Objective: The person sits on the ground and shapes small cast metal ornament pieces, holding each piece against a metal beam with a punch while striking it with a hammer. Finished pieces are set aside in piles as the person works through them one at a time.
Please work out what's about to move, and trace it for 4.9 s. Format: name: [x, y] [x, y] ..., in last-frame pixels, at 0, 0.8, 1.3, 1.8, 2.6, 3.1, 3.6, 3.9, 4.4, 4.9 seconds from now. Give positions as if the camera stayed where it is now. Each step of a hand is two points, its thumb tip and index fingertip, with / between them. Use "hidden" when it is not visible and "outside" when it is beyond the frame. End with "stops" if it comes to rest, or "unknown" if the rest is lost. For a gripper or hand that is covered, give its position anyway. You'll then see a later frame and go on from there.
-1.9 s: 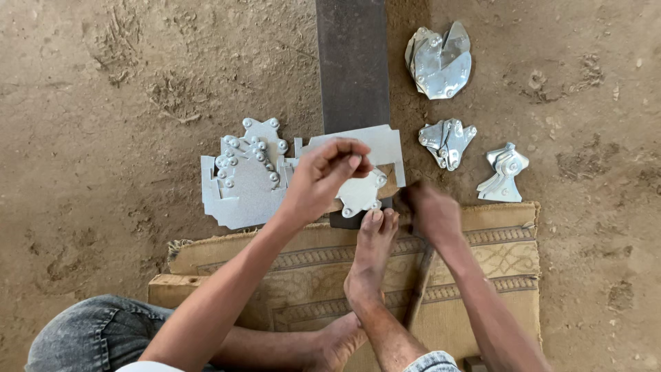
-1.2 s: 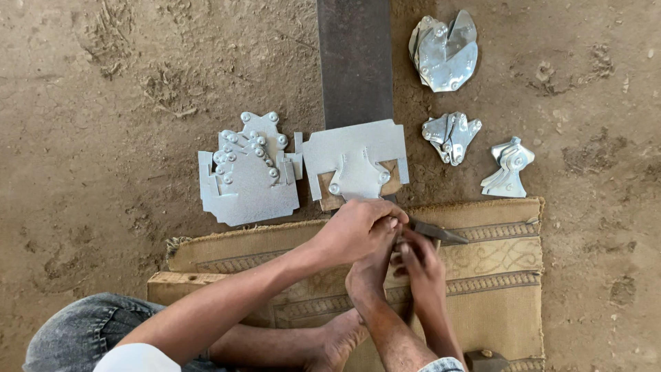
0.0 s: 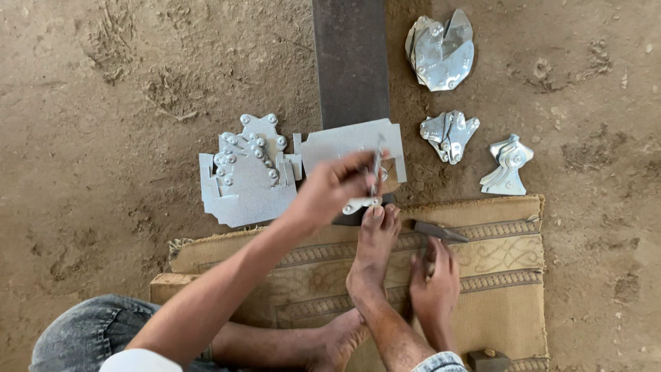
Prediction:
hammer with wooden handle: [432, 243] [483, 229] [490, 205] [533, 251] [515, 251] [586, 225] [600, 269] [596, 266] [496, 213] [458, 221]
small steel punch: [377, 165] [397, 184] [399, 184] [398, 185] [397, 188] [392, 171] [395, 173] [397, 183] [384, 164] [360, 179]
left hand: [375, 182]/[386, 159] [382, 188]/[401, 176] [382, 188]/[403, 175] [379, 191]/[402, 180] [380, 194]/[401, 182] [381, 180]/[396, 168] [383, 180]/[394, 165] [382, 189]/[398, 178] [380, 158]/[389, 144] [352, 188]/[362, 174]
right hand: [417, 256]/[435, 239] [468, 278]/[478, 265] [473, 281]/[481, 270] [474, 282]/[475, 287] [463, 280]/[470, 280] [511, 298]/[513, 290] [530, 321]/[530, 308] [530, 298]/[510, 291] [476, 280]/[481, 279] [461, 295]/[470, 281]

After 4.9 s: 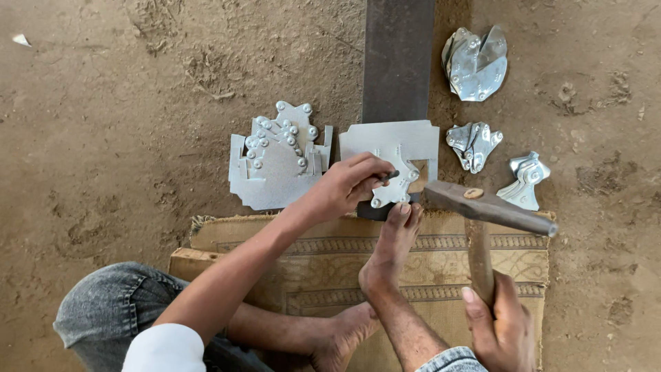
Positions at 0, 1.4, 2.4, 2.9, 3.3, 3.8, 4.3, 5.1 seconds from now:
hammer with wooden handle: [478, 227] [592, 265] [453, 211] [475, 203] [584, 234] [456, 266] [475, 271] [488, 268]
small steel punch: [389, 176] [391, 184] [398, 185] [396, 180] [396, 181] [375, 82] hidden hidden
flat metal plate with star-shaped top: [393, 155] [393, 155] [393, 155] [393, 155] [393, 155] [393, 155] [473, 28] [399, 36]
left hand: [380, 184]/[393, 171] [382, 191]/[399, 176] [387, 188]/[397, 178] [386, 185]/[398, 173] [386, 187]/[398, 173] [395, 100]/[376, 87] [425, 47]/[426, 41] [273, 184]/[273, 130]
right hand: [475, 298]/[483, 286] [491, 286]/[496, 273] [466, 292]/[477, 277] [479, 283]/[487, 283] [482, 279]/[475, 272] [397, 208]/[410, 201] [398, 208]/[389, 216] [398, 208]/[388, 217]

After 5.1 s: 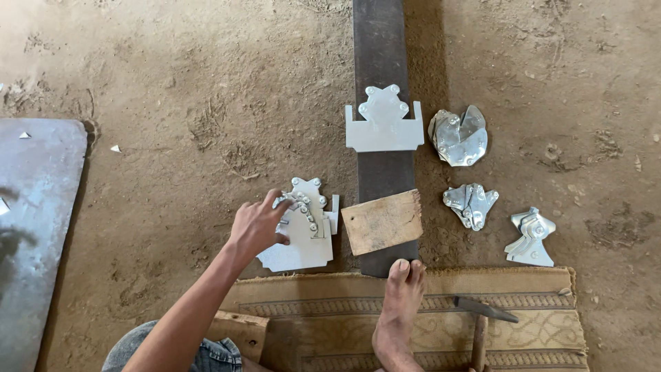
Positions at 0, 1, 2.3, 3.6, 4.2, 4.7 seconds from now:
small steel punch: hidden [272, 260] [386, 248] [336, 204] [338, 210] [366, 190]
flat metal plate with star-shaped top: [292, 240] [310, 239] [432, 264] [391, 226] [393, 230] [396, 229]
left hand: [290, 248]/[290, 201] [283, 251]/[284, 254] [413, 257]/[404, 253] [358, 217]/[345, 214] [355, 218]/[344, 210] [369, 198]/[371, 178]
right hand: [400, 265]/[395, 275] [362, 319]/[381, 273] [433, 272]/[439, 259] [432, 222]/[431, 212] [445, 236]/[445, 226] [468, 369]/[478, 366]

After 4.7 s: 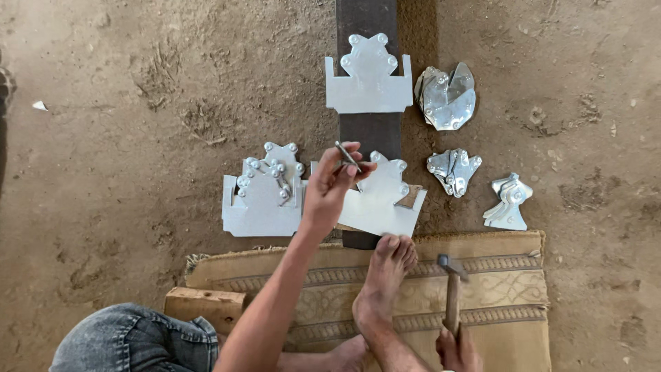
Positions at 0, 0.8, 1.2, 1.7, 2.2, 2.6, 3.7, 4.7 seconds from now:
hammer with wooden handle: [452, 287] [452, 219] [435, 188] [466, 175] [427, 167] [475, 161] [440, 171] [519, 189]
small steel punch: [348, 157] [365, 165] [374, 170] [375, 170] [376, 169] [377, 171] [380, 176] [385, 183]
left hand: [351, 166]/[354, 144] [363, 176]/[371, 157] [363, 182]/[374, 164] [361, 180]/[376, 163] [361, 183]/[375, 166] [361, 182]/[375, 165] [365, 186]/[380, 172] [371, 192]/[384, 177]
right hand: [441, 326]/[450, 322] [453, 286]/[456, 275] [461, 266]/[471, 257] [462, 252]/[478, 247] [463, 250]/[471, 248] [475, 243]/[485, 242] [468, 261]/[484, 254] [482, 268]/[493, 271]

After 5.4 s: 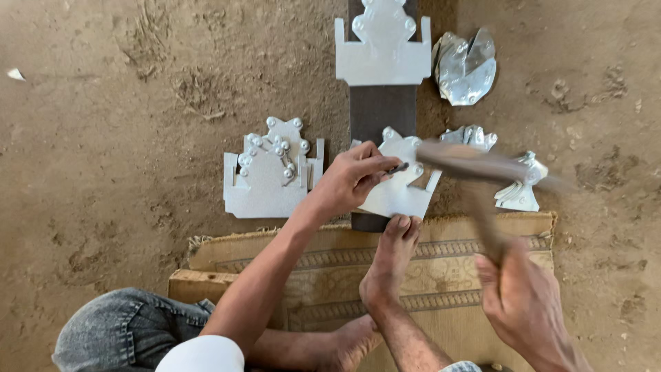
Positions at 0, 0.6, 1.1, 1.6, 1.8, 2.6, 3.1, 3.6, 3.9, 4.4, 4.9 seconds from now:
hammer with wooden handle: [475, 188] [487, 194] [538, 197] [458, 189] [570, 210] [461, 185] [603, 230] [460, 258] [465, 269] [517, 275] [517, 275]
small steel punch: [398, 168] [399, 172] [400, 173] [399, 176] [400, 177] [398, 173] [400, 177] [445, 118] [444, 166] [446, 191] [332, 209]
flat metal plate with star-shaped top: [397, 184] [397, 184] [397, 184] [397, 184] [397, 184] [397, 184] [397, 184] [397, 184] [401, 194] [510, 204] [397, 203]
left hand: [386, 177]/[400, 162] [386, 180]/[401, 164] [387, 182]/[400, 167] [386, 185]/[401, 169] [386, 187]/[400, 171] [391, 182]/[404, 166] [390, 185]/[403, 170] [437, 137]/[439, 117] [430, 170]/[423, 163] [445, 190]/[436, 181] [354, 229]/[327, 208]
right hand: [479, 263]/[492, 268] [476, 262]/[494, 263] [503, 275]/[511, 267] [478, 270]/[482, 267] [502, 278]/[504, 276] [480, 276]/[496, 270] [519, 284]/[524, 286] [455, 296]/[464, 300] [463, 235]/[461, 234] [455, 232]/[472, 203] [426, 209]/[434, 190]

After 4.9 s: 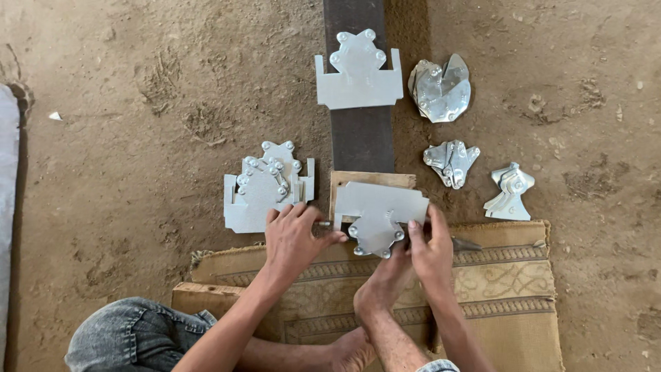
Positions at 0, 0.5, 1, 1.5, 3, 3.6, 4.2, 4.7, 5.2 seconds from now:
hammer with wooden handle: [459, 246] [459, 246] [474, 239] [452, 220] [466, 136] [478, 142] [480, 161] [430, 175] [494, 191]
small steel punch: [323, 223] [343, 187] [363, 148] [368, 154] [390, 169] [391, 172] [390, 176] [392, 179] [392, 183]
flat metal plate with star-shaped top: [379, 213] [382, 180] stops
left hand: [344, 241]/[319, 222] [315, 177]/[295, 154] [365, 159]/[374, 138] [371, 163]/[379, 144] [376, 178]/[390, 162] [377, 180]/[392, 167] [379, 183]/[393, 169] [381, 188]/[393, 174] [380, 189]/[394, 175]
right hand: [414, 220]/[421, 202] [456, 206]/[468, 188] [475, 318]/[485, 316] [452, 283]/[457, 286] [483, 252]/[495, 251] [485, 258]/[495, 258] [484, 271]/[493, 277] [466, 285]/[484, 276] [477, 282]/[493, 273]

